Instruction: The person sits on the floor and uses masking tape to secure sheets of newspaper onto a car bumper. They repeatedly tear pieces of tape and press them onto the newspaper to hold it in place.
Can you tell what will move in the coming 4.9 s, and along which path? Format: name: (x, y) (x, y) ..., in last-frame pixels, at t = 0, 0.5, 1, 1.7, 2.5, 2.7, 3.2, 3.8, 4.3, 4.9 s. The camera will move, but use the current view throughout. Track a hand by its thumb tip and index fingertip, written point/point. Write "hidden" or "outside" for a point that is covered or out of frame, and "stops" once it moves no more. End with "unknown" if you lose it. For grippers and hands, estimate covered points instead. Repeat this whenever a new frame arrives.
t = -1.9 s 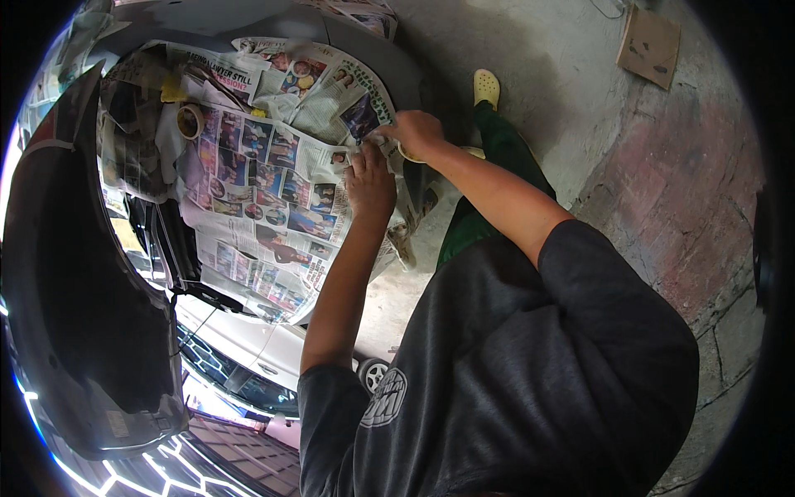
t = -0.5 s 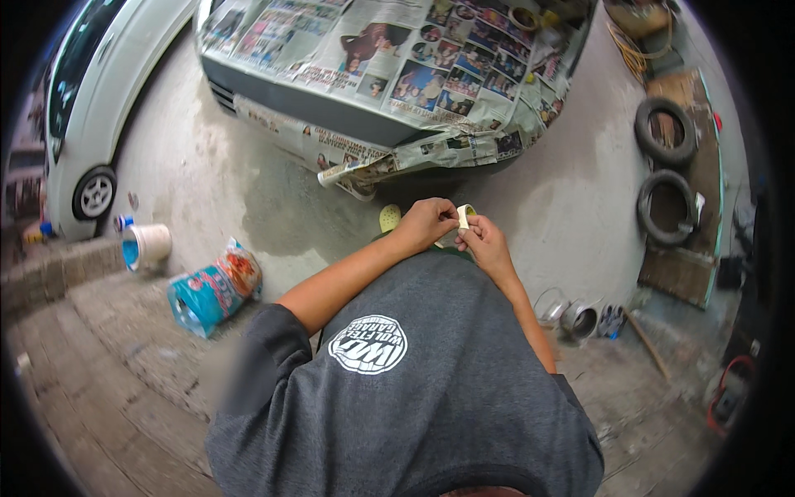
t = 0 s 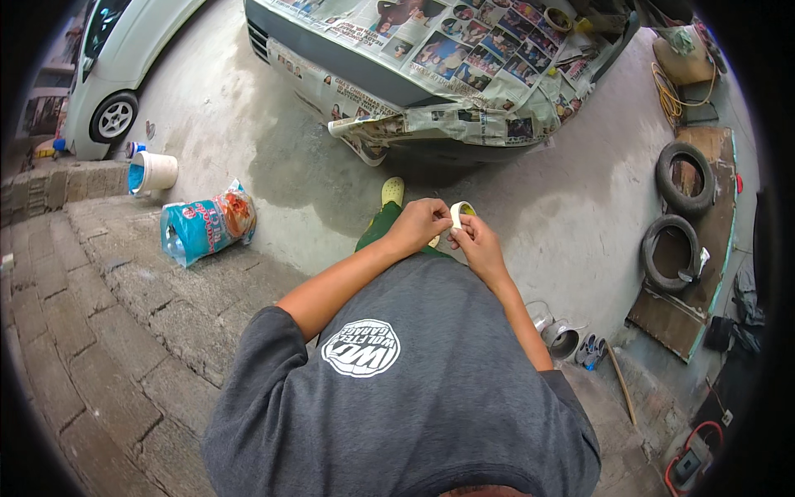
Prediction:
roll of masking tape: (462, 215) (453, 215) (444, 235) (401, 141) (391, 145) (388, 141) (389, 147) (405, 132) (388, 134) hidden
newspaper sheet with red Thai legends headline: (441, 124) (441, 124) (441, 124) (422, 123) (419, 117) (421, 120) (418, 119) (428, 122) (423, 119) (403, 125)
left hand: (449, 223)/(446, 218) (435, 223)/(431, 226) (380, 236)/(373, 239) (385, 131)/(381, 122) (381, 120)/(379, 107) (379, 122)/(379, 109) (378, 119)/(379, 110) (383, 133)/(384, 123) (377, 115)/(379, 116) (365, 100)/(364, 102)
right hand: (455, 230)/(451, 220) (450, 233)/(451, 229) (442, 215)/(445, 218) (410, 129)/(405, 117) (392, 131)/(390, 117) (387, 127)/(384, 113) (385, 129)/(388, 121) (406, 151)/(398, 137) (396, 150)/(384, 140) (409, 122)/(394, 106)

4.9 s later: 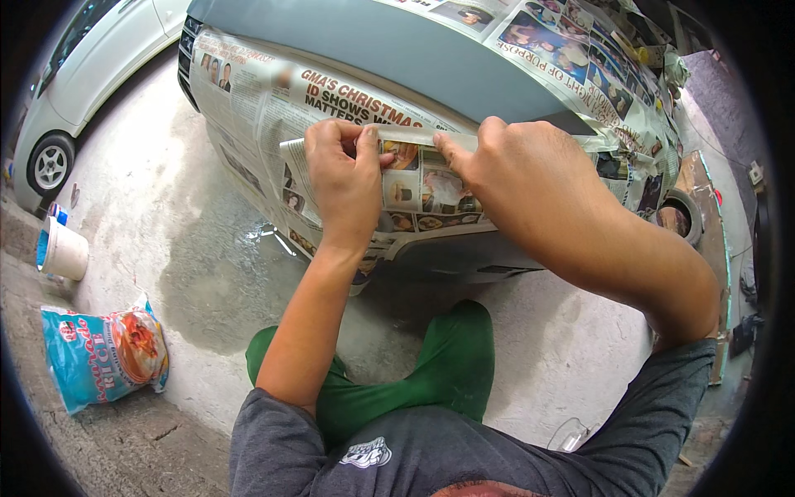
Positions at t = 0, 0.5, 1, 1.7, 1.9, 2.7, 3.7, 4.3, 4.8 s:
roll of masking tape: hidden hidden hidden (438, 350) (401, 357) (378, 365) (507, 269) (506, 275) (501, 278)
newspaper sheet with red Thai legends headline: (460, 196) (518, 182) stops
left hand: (372, 127)/(364, 135) (390, 139)/(367, 116) (457, 190)/(447, 140) (469, 203)/(459, 149) (493, 214)/(476, 148) (465, 218)/(459, 148) (482, 295)/(489, 273) (471, 283)/(478, 270) (459, 288)/(464, 278)
right hand: (501, 178)/(457, 138) (485, 175)/(465, 148) (485, 181)/(479, 170) (431, 357)/(440, 349) (395, 361)/(404, 355) (375, 374)/(386, 364) (481, 309)/(487, 297) (473, 308)/(486, 294) (477, 314)/(482, 298)

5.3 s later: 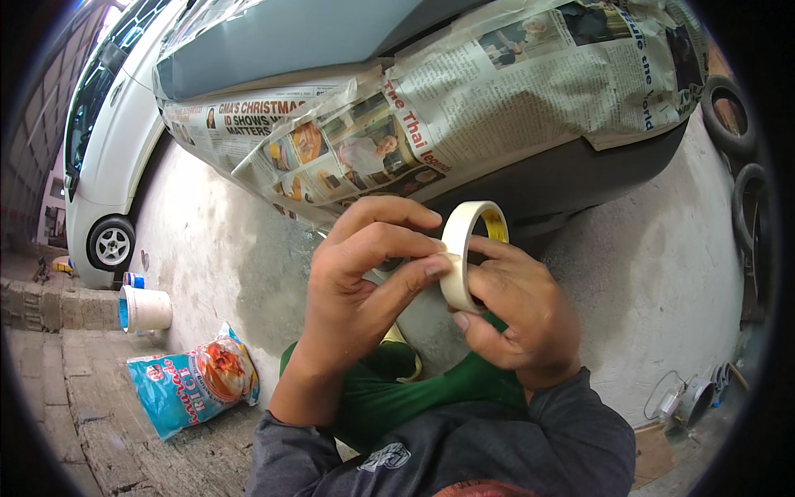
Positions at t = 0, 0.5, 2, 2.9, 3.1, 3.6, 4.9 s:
roll of masking tape: (473, 255) (426, 253) outside stops
long strip of masking tape: hidden (384, 255) (322, 150) (407, 67) (430, 53) (410, 57) (430, 49)
left hand: (438, 268)/(436, 243) (344, 253)/(333, 242) (254, 180)/(249, 158) (357, 124)/(360, 104) (368, 97)/(371, 82) (348, 98)/(353, 85) (364, 106)/(371, 79)
right hand: (456, 319)/(453, 279) (440, 298)/(422, 254) (403, 175)/(418, 156) (462, 39)/(495, 48) (489, 20)/(518, 32) (470, 25)/(499, 34) (494, 13)/(515, 21)

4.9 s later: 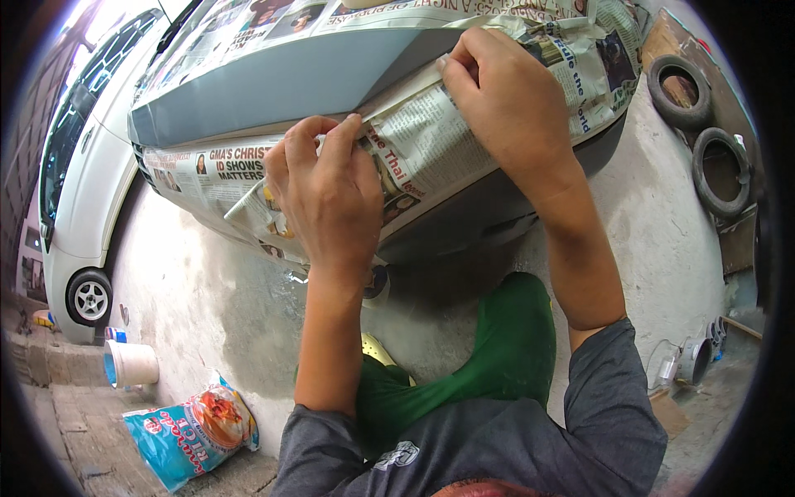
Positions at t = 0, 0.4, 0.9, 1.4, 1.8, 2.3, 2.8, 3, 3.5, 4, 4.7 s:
roll of masking tape: (370, 2) (370, 2) (370, 2) (370, 2) (370, 2) (370, 2) (370, 2) (370, 2) outside (476, 27) (279, 319)
newspaper sheet with red Thai legends headline: (429, 143) (429, 143) (429, 143) (429, 143) (429, 143) (429, 143) (429, 143) (429, 143) (465, 110) (457, 125) (430, 141)
left hand: (349, 147)/(354, 124) (346, 146)/(341, 124) (442, 160)/(428, 112) (498, 147)/(458, 66) (420, 194)/(374, 119) (382, 180)/(339, 132) (450, 256)/(436, 216) (384, 243)/(347, 211) (273, 213)/(262, 194) (263, 216)/(240, 197) (262, 290)/(285, 255)
right hand: (451, 60)/(468, 64) (454, 58)/(472, 65) (521, 147)/(530, 159) (523, 216)/(534, 223) (523, 219)/(534, 228) (533, 229)/(544, 238) (526, 179)/(533, 151) outside outside (615, 134)/(577, 93) (518, 234)/(502, 175)

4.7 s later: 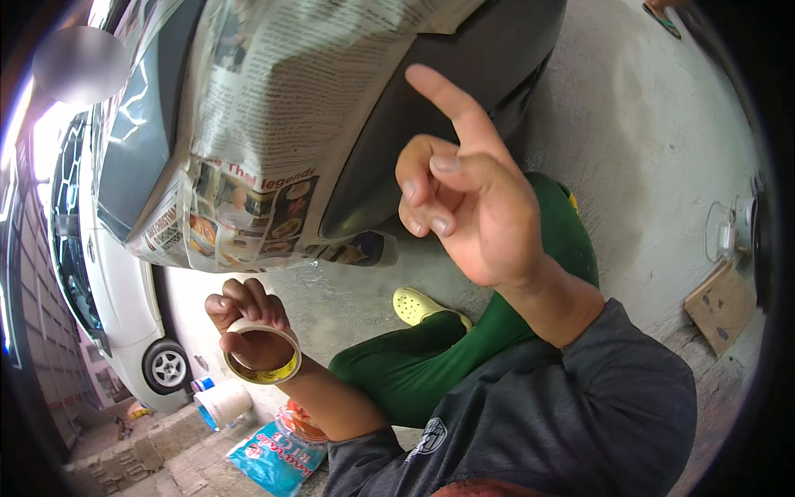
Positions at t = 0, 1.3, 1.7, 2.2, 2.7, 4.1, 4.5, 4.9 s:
roll of masking tape: (261, 352) (264, 344) (282, 339) (297, 332) (296, 331) (354, 286) stops
left hand: (217, 347)/(226, 302) (217, 327)/(239, 288) (240, 317)/(266, 280) (269, 311)/(292, 270) (266, 304)/(292, 273) (336, 232)/(334, 226) (306, 235)/(301, 225) (323, 237)/(317, 224)
right hand: (443, 168)/(401, 88) (342, 280)/(319, 249) (373, 274)/(360, 232) (452, 108)/(434, 67) (440, 93)/(429, 50) (453, 212)/(407, 159) (392, 320)/(366, 301) (388, 329)/(369, 312)

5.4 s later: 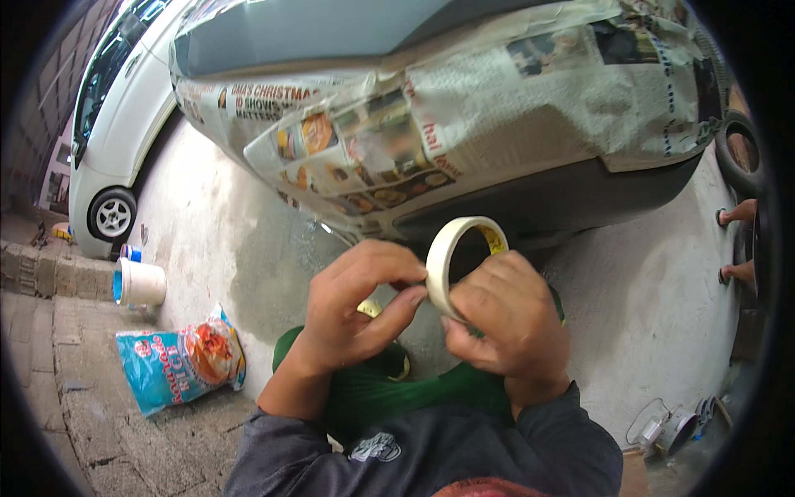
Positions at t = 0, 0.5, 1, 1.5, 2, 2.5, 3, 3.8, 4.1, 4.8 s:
roll of masking tape: (467, 265) (474, 260) (480, 262) (475, 263) (467, 285) (445, 268) (448, 265) (439, 267) (443, 275) (359, 345)
short strip of masking tape: hidden hidden hidden (437, 280) (243, 178) (253, 169) (263, 154) (265, 139) hidden hidden
left hand: (422, 292)/(422, 272) (426, 286)/(427, 273) (433, 285)/(432, 272) (428, 298)/(420, 278) (236, 189)/(240, 181) (260, 173)/(255, 167) (273, 157)/(263, 154) (261, 139)/(256, 152) (245, 155)/(242, 152) (260, 173)/(252, 155)
right hand: (455, 320)/(460, 304) (452, 307)/(461, 296) (461, 306)/(467, 295) (468, 308)/(468, 283) (471, 317)/(463, 295) (447, 305)/(437, 283) (450, 303)/(438, 277) (443, 305)/(431, 281) (444, 314)/(432, 286) (367, 399)/(363, 388)

